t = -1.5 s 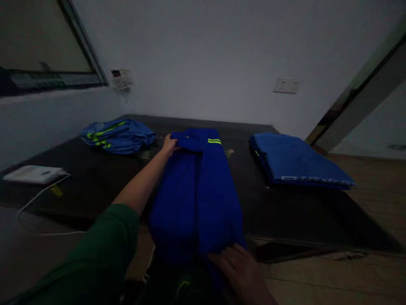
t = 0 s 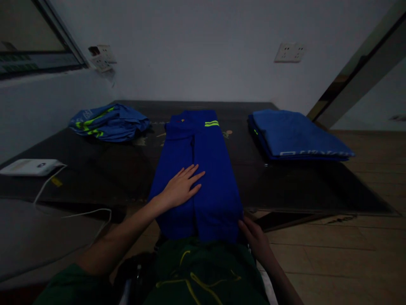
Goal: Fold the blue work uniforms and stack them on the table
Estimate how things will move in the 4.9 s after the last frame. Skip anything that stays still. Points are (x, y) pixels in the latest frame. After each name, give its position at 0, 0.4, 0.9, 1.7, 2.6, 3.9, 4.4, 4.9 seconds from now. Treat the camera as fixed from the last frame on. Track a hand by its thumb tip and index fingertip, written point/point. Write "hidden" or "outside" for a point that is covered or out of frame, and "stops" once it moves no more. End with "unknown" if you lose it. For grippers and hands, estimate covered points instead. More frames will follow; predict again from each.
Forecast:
dark royal blue work shirt: (197, 171) (196, 172) (195, 159) stops
left hand: (201, 186)/(205, 173) (221, 178)/(225, 166) (229, 187)/(237, 171) (227, 175)/(235, 162) (223, 170)/(232, 161) (225, 172)/(232, 160) (229, 203)/(244, 195) (236, 223)/(253, 218)

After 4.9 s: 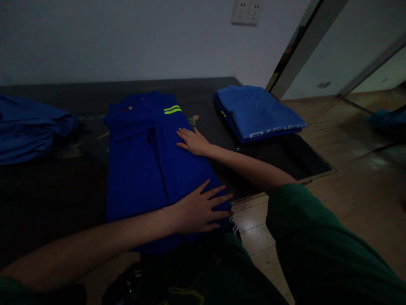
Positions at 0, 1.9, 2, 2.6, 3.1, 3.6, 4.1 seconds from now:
left hand: (219, 225)/(234, 214) (159, 140)/(168, 130) (130, 139)/(140, 123) (127, 135)/(133, 135) (151, 139)/(157, 131) (157, 129)/(156, 122) (148, 125)/(152, 130)
right hand: (177, 145)/(176, 133) (228, 183)/(232, 201) (202, 163)/(207, 175) (159, 130)/(155, 124) (156, 122)/(157, 118) (157, 124)/(156, 121) (155, 123)/(153, 121)

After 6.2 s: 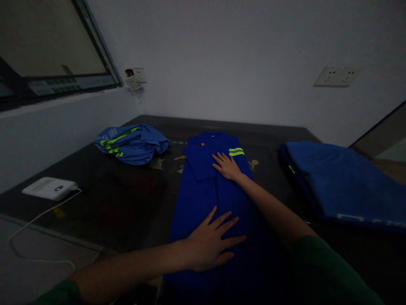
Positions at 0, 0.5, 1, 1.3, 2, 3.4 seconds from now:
dark royal blue work shirt: (217, 198) (218, 205) (218, 202) (216, 201) (219, 216) (219, 216)
left hand: (235, 258)/(247, 239) (206, 175)/(215, 168) (219, 168)/(222, 166) (216, 179)/(219, 175) outside outside
right hand: (212, 165)/(212, 156) (221, 161)/(218, 160) (226, 163)/(223, 163) (220, 164)/(218, 164) (213, 167)/(213, 160) (283, 224)/(275, 221)

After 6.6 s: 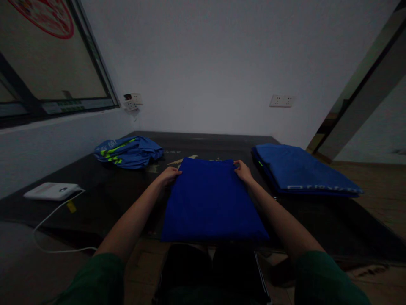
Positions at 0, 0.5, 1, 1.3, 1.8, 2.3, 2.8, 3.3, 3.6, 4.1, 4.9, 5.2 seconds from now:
dark royal blue work shirt: (211, 197) (210, 195) (211, 197) (211, 197) (213, 196) (213, 194) (211, 191) (213, 190) (213, 190) (212, 188) (212, 192) (210, 193)
left hand: (187, 170)/(183, 173) (186, 169)/(181, 171) (187, 158)/(185, 162) (184, 161)/(182, 163) (190, 159)/(186, 154) (186, 161)/(183, 160) (186, 162)/(183, 158) (197, 166)/(195, 160) (192, 163)/(190, 158) (171, 213)/(170, 196) (173, 207)/(176, 200) (179, 196)/(183, 190)
right hand: (236, 171)/(233, 165) (235, 170)/(233, 167) (233, 162)/(232, 159) (232, 161)/(231, 157) (231, 162)/(229, 157) (230, 161)/(228, 160) (229, 158)/(225, 156) (219, 166)/(223, 160) (225, 162)/(233, 158) (261, 208)/(257, 201) (251, 213)/(251, 210) (258, 201)/(252, 194)

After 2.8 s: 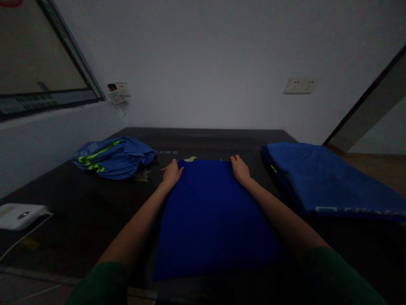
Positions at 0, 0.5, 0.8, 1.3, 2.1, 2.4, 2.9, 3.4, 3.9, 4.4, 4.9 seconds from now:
dark royal blue work shirt: (213, 213) (215, 212) (215, 212) (214, 219) (214, 231) (211, 255) (211, 255) (211, 255) (211, 255) (211, 255) (211, 220)
left hand: (182, 168)/(178, 162) (195, 174)/(193, 165) (189, 170)/(187, 163) (157, 258)/(158, 226) (161, 242)/(167, 228) (169, 227)/(175, 216) (184, 214)/(185, 198) (194, 189)/(194, 179) (209, 246)/(221, 225) (200, 245)/(208, 227) (143, 238)/(153, 224)
right hand: (235, 162)/(229, 159) (223, 172)/(227, 163) (230, 167)/(240, 162) (286, 254)/(276, 234) (267, 250)/(267, 242) (283, 244)/(272, 229) (232, 224)/(240, 205) (231, 192)/(233, 180) (221, 243)/(219, 218) (230, 246)/(225, 224) (244, 179)/(246, 178)

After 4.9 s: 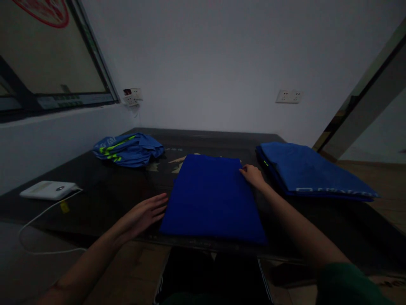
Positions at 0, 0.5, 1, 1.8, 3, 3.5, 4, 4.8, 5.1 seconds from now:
dark royal blue work shirt: (213, 197) (211, 192) (226, 180) (326, 145) (264, 132) stops
light blue work shirt with neon stripes: (129, 149) (129, 149) (129, 149) (129, 149) (130, 150) (138, 152) (181, 176) (184, 186) (196, 175)
left hand: (162, 201)/(167, 195) (180, 194)/(183, 190) (193, 192)/(184, 188) (302, 158)/(294, 148) (148, 155)/(146, 145) (150, 159)/(151, 157) (213, 200)/(217, 198) (161, 174)/(162, 169) (147, 152)/(148, 149)
right hand: (241, 169)/(242, 169) (243, 165)/(243, 168) (242, 165)/(241, 161) (341, 128)/(343, 124) unknown

